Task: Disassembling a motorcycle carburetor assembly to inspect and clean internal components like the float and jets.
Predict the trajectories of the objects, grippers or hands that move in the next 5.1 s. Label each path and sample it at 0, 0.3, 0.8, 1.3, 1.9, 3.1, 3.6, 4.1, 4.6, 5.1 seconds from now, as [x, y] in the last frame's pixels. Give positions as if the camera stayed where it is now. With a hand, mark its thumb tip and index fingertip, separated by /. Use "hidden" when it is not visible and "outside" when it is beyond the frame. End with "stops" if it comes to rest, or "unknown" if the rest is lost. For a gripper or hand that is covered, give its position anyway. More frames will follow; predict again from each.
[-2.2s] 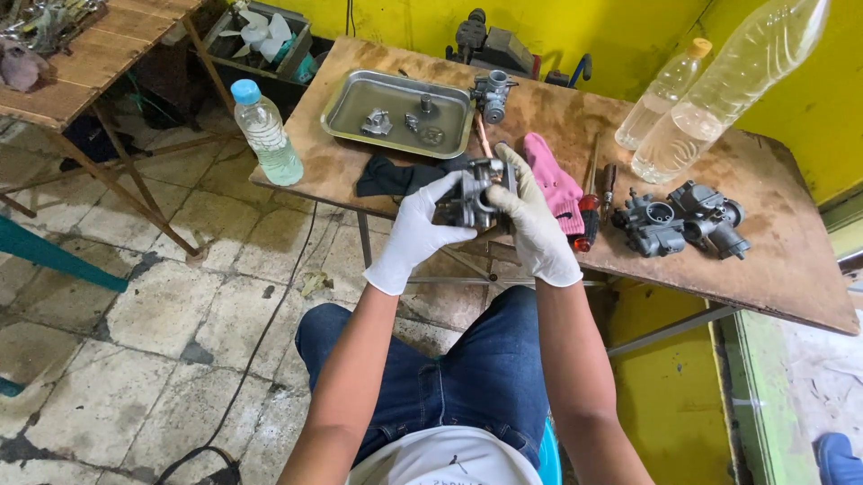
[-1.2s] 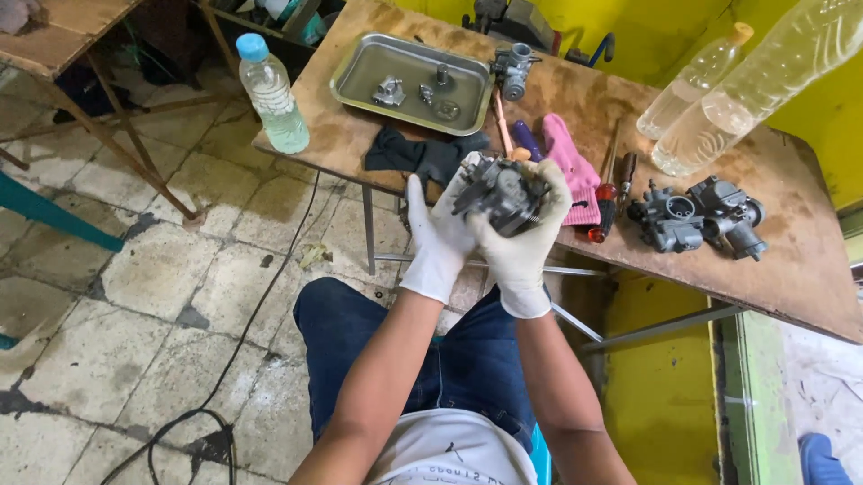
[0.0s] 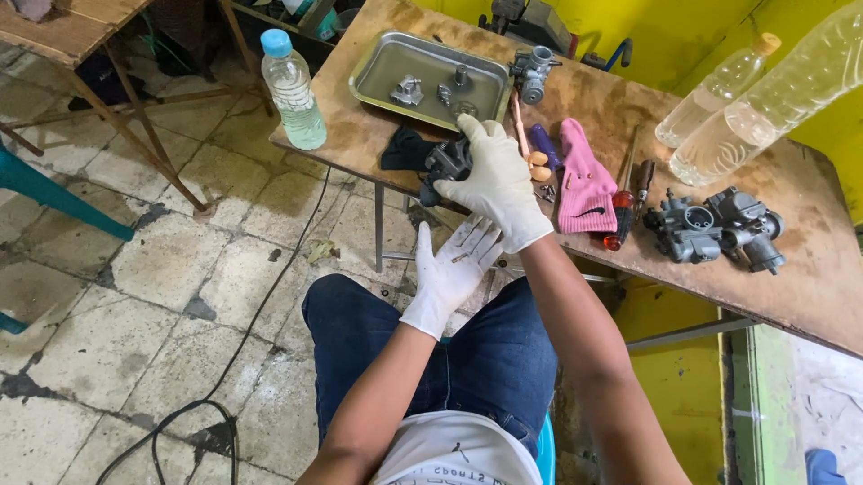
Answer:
grey metal carburetor body: [448, 166] [433, 169] [434, 173] [443, 164] [443, 163] [442, 169] [436, 155] [423, 152] stops
left hand: [417, 228]/[475, 216] [426, 231]/[470, 229] [424, 240]/[472, 236] [428, 238]/[478, 240] [427, 241]/[477, 236] [429, 240]/[480, 232] [429, 237]/[481, 230] [425, 233]/[477, 226] [426, 237]/[474, 231] [425, 240]/[475, 235]
right hand: [440, 191]/[458, 122] [424, 202]/[434, 132] [444, 198]/[429, 133] [431, 188]/[415, 156] [433, 195]/[416, 172] [445, 189]/[448, 137] [437, 176]/[439, 152] [423, 169]/[430, 147] [431, 203]/[426, 192] [477, 235]/[465, 225]

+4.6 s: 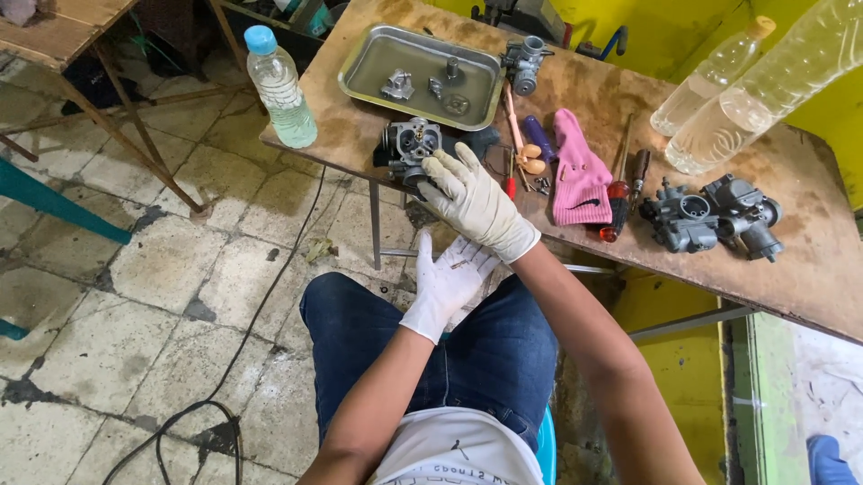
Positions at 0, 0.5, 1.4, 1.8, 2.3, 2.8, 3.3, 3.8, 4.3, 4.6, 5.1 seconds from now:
small brass jet: [460, 264] [459, 264] [461, 258] [587, 165] [582, 166] [576, 167] [500, 238] [496, 246] [490, 248] hidden hidden
left hand: [420, 233]/[468, 226] [419, 237]/[469, 229] [421, 226]/[477, 220] [420, 232]/[481, 220] [420, 231]/[480, 220] [432, 227]/[483, 223] [489, 239]/[502, 234] [497, 243]/[494, 237] [493, 244]/[493, 244] [479, 235]/[492, 236] [461, 227]/[490, 233]
right hand: [423, 199]/[418, 188] [471, 230]/[459, 220] [464, 266]/[458, 256] [586, 176]/[587, 172] [588, 167]/[589, 168] [585, 172]/[576, 162] [512, 243]/[502, 230] [505, 251]/[499, 242] [496, 250]/[491, 238] [523, 225]/[518, 221] [594, 160]/[586, 153]

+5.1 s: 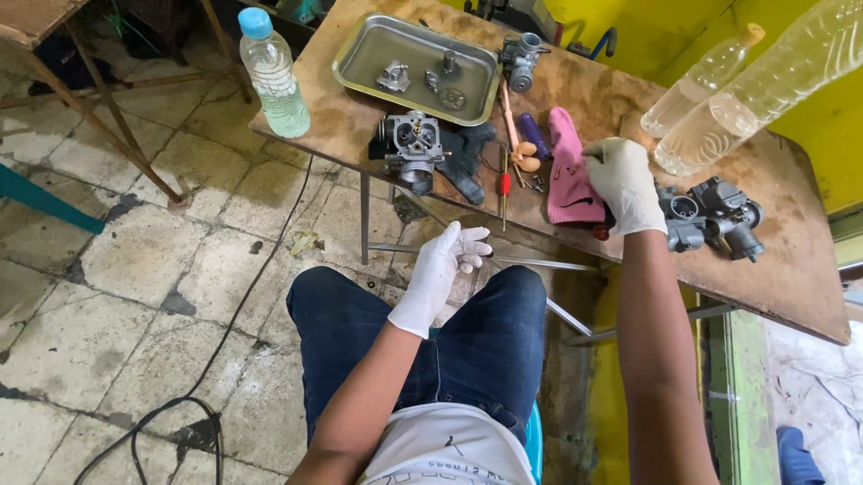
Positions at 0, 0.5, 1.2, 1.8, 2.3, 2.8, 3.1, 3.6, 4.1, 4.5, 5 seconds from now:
grey metal carburetor body: [413, 145] [413, 145] [413, 145] [413, 145] [413, 145] [410, 144] [409, 149] [421, 188] [416, 224] [406, 238] [396, 248]
left hand: [457, 224]/[485, 231] [456, 225]/[485, 233] [444, 225]/[466, 225] [445, 226]/[466, 227] [450, 229]/[471, 231] [457, 236]/[478, 238] [447, 233]/[467, 233] [379, 213]/[414, 219] [381, 214]/[408, 221] [379, 221]/[406, 216] [389, 221]/[420, 212]
right hand: [586, 160]/[579, 153] [527, 175]/[512, 159] [496, 182]/[487, 168] [495, 182]/[483, 165] [485, 183]/[485, 155] [424, 182]/[421, 103] [422, 192]/[418, 115] [439, 224]/[441, 176] [435, 257]/[433, 224] [435, 283]/[468, 229] [448, 268]/[459, 236]

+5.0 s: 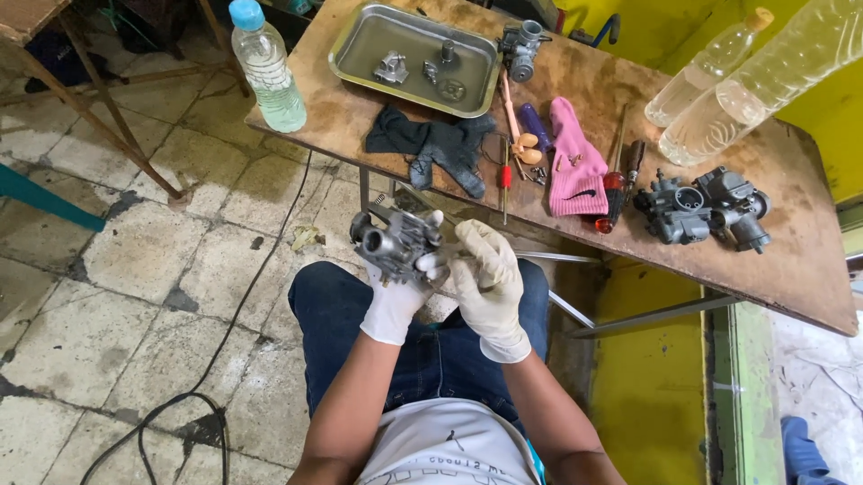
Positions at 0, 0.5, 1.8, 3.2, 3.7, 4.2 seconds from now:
grey metal carburetor body: [396, 242] [396, 243] [482, 253] [530, 294] [512, 276] [490, 292]
left hand: [389, 215]/[420, 205] [394, 215]/[426, 205] [421, 237]/[454, 209] [394, 226]/[459, 220] [487, 320]/[484, 225] [483, 323]/[481, 236]
right hand: [449, 262]/[460, 230] [423, 282]/[449, 217] [461, 291]/[481, 246] [533, 301]/[478, 278] [547, 307]/[509, 285] [519, 281]/[496, 266]

